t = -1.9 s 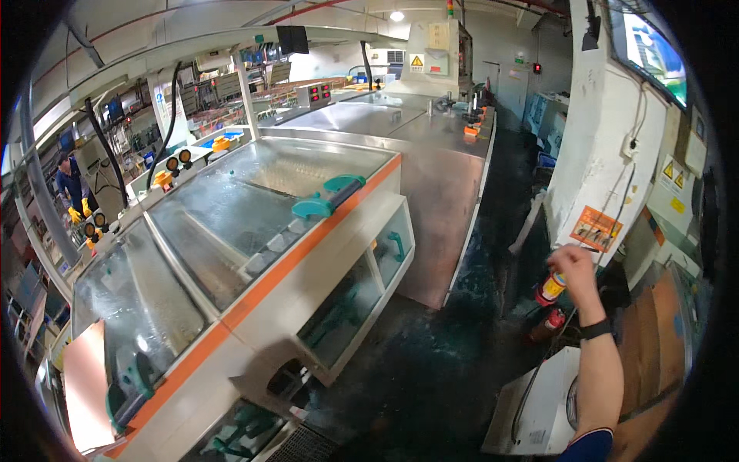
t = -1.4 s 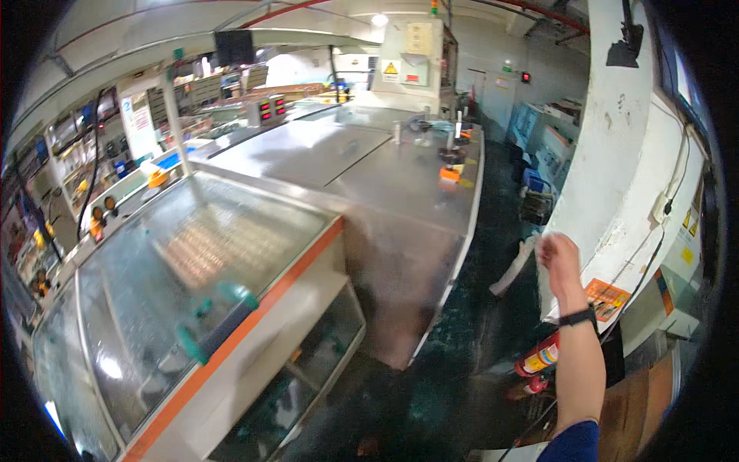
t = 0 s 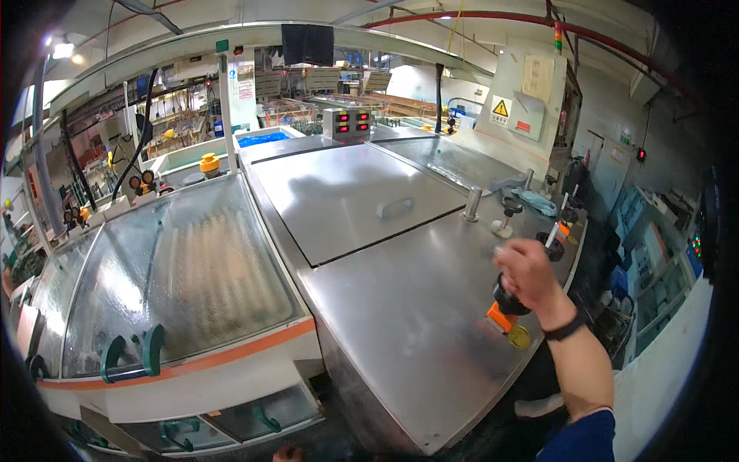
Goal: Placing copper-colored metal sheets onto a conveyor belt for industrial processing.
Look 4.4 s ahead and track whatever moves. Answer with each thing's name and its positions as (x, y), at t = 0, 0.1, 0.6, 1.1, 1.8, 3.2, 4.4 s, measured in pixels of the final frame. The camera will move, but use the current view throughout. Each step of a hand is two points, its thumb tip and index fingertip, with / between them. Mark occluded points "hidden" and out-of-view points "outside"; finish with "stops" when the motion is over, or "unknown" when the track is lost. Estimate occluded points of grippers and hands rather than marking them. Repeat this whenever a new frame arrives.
left hand: (298, 451)/(296, 448) (298, 449)/(296, 446) (295, 452)/(292, 448) (288, 454)/(287, 454) outside outside outside
right hand: (501, 250)/(502, 266) (536, 257)/(535, 271) (506, 229)/(502, 237) (495, 351)/(493, 348) (438, 387)/(434, 382) (454, 360)/(455, 357) (472, 344)/(475, 344)

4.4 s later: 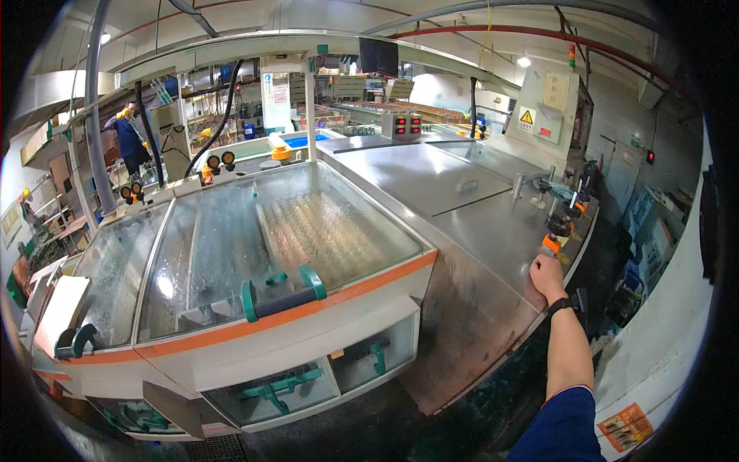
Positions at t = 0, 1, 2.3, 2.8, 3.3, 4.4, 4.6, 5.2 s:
copper sheet: (62, 313) (62, 313) (82, 320) (73, 317) (47, 293) (86, 300) (78, 304) (47, 295)
right hand: (535, 263)/(536, 265) (455, 352)/(457, 346) (80, 363)/(80, 357) (82, 339)/(83, 335) (94, 335)/(102, 332) (114, 358)/(118, 351) (106, 340)/(113, 334) (94, 337)/(102, 336)

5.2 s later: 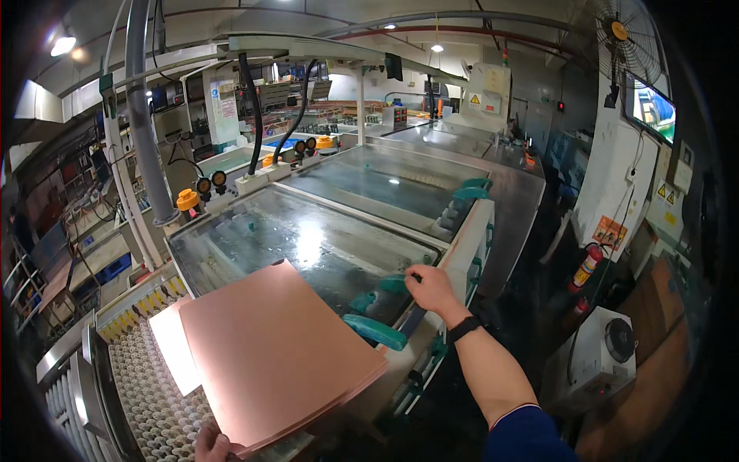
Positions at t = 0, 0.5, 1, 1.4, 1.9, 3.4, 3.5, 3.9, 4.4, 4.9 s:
copper sheet: (275, 350) (267, 348) (237, 350) (244, 353) (237, 346) (251, 346) (252, 346) (234, 354) (121, 376) (178, 388)
left hand: (220, 432)/(219, 421) (232, 438)/(220, 433) (160, 423)/(163, 424) (176, 429)/(181, 428) (176, 425)/(178, 427) (178, 415)/(183, 407) (178, 416)/(184, 408) (169, 411)/(175, 406) (112, 438)/(116, 439) (172, 439)/(175, 438)
right hand: (408, 278)/(408, 274) (401, 280)/(401, 277) (399, 280)/(399, 277) (401, 279)/(400, 277) (406, 278)/(404, 275) (410, 276)/(408, 273) (411, 275)/(408, 273) (410, 275)/(407, 273) (422, 266)/(422, 267) (430, 262)/(431, 265)

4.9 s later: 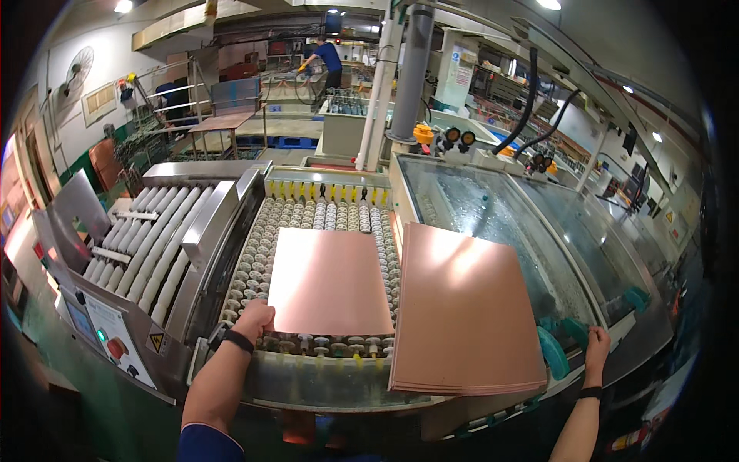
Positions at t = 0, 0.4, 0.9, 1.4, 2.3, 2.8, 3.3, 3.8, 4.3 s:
copper sheet: (329, 281) (346, 279) (334, 272) (415, 279) (415, 279) (415, 279) (415, 279) hidden hidden
copper sheet: (464, 306) (464, 306) (464, 306) (464, 306) (453, 304) (435, 292) (446, 296) (441, 292) (427, 283)
left hand: (272, 312)/(276, 314) (291, 306)/(295, 306) (277, 303)/(273, 311) (377, 357)/(367, 337) (376, 354)/(370, 337) (335, 309)/(342, 309) (350, 326)/(345, 337) (336, 317)/(338, 324) (325, 319)/(331, 330)
right hand: (593, 330)/(591, 332) (596, 334)/(594, 335) (587, 331)/(584, 329) (584, 330)/(581, 327) stops

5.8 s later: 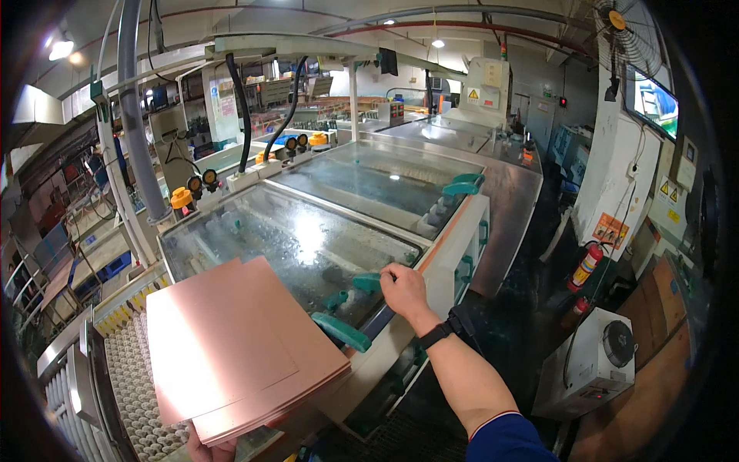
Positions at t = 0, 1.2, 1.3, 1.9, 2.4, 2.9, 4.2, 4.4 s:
copper sheet: (216, 338) (214, 338) (215, 337) (208, 339) (121, 347) (146, 366) (167, 339) (157, 344)
left hand: (189, 423)/(204, 408) (164, 411)/(170, 406) (163, 411)/(168, 407) (153, 406)/(153, 399) (110, 417)/(107, 410) (139, 414)/(138, 408) (167, 388)/(166, 386) (164, 390)/(162, 390)
right hand: (384, 274)/(383, 273) (388, 272)/(385, 272) (388, 272)/(385, 272) (390, 273)/(387, 272) (400, 270)/(397, 269) (418, 260)/(416, 263) (400, 272)/(399, 272) (393, 273)/(391, 274)

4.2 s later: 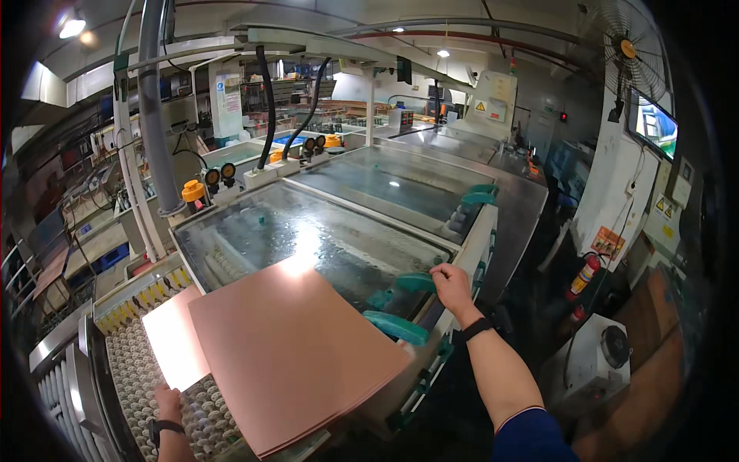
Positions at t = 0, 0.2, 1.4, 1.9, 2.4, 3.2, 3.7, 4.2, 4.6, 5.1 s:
copper sheet: (176, 338) (164, 343) hidden hidden hidden hidden hidden (190, 324) stops
copper sheet: (291, 346) (291, 346) hidden hidden hidden (253, 346) (201, 360) (166, 395) (172, 390) (180, 383)
right hand: (437, 272)/(433, 272) (431, 272)/(427, 273) (418, 277)/(415, 278) (415, 276)/(413, 278) (417, 276)/(412, 278) (426, 276)/(420, 276) (443, 270)/(439, 271) (451, 264)/(448, 267) (451, 265)/(448, 268) (441, 273)/(438, 273)

